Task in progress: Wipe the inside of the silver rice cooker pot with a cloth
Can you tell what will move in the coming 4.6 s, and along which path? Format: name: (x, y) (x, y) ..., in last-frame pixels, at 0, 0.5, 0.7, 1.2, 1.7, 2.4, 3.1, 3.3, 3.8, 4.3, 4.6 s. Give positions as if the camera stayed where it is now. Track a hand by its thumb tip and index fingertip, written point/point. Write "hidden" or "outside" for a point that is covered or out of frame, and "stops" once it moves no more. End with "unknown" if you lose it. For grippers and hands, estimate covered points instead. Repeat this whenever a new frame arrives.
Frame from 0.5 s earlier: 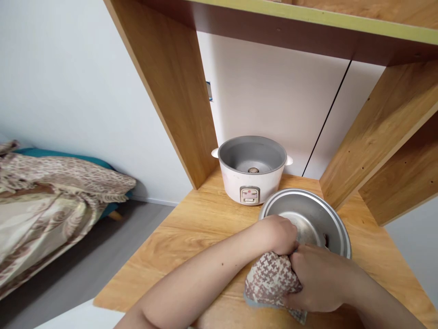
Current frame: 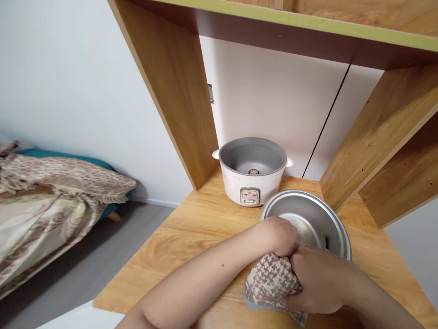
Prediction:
right hand: (287, 305)/(288, 291) (286, 307)/(289, 290) (287, 306)/(289, 291) (286, 306)/(289, 290) (287, 307)/(288, 289) (286, 306)/(288, 288) (286, 307)/(289, 291) (287, 308)/(288, 289) (288, 307)/(284, 289) (288, 304)/(294, 289) (286, 298)/(301, 288)

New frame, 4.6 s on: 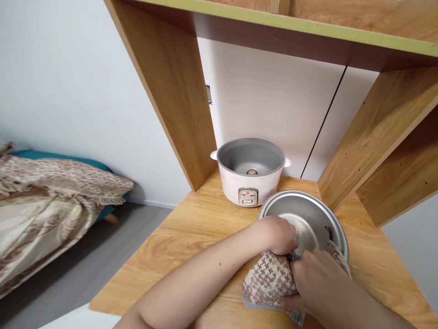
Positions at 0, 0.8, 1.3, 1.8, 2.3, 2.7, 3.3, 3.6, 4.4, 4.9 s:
brown and white patterned cloth: (275, 280) (281, 283) (281, 282) (281, 282) (280, 283) (280, 283) (280, 283) (280, 282) (289, 288) (286, 282)
right hand: (284, 298)/(299, 288) (299, 315)/(309, 294) (297, 320)/(305, 294) unknown

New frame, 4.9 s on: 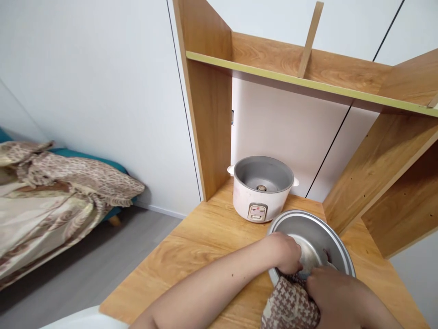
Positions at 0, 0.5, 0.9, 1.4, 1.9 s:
brown and white patterned cloth: (293, 305) (295, 310) (296, 311) (306, 299) (330, 286)
silver inner rice cooker pot: (311, 252) (309, 252) (309, 252) (314, 252) (322, 264)
left hand: (304, 272)/(294, 258) (304, 272)/(294, 259) (305, 272)/(294, 259) (317, 273)/(304, 266) (336, 249)/(316, 259)
right hand: outside/(312, 321) outside/(319, 314) outside/(320, 314) (324, 293)/(318, 297) (345, 266)/(338, 269)

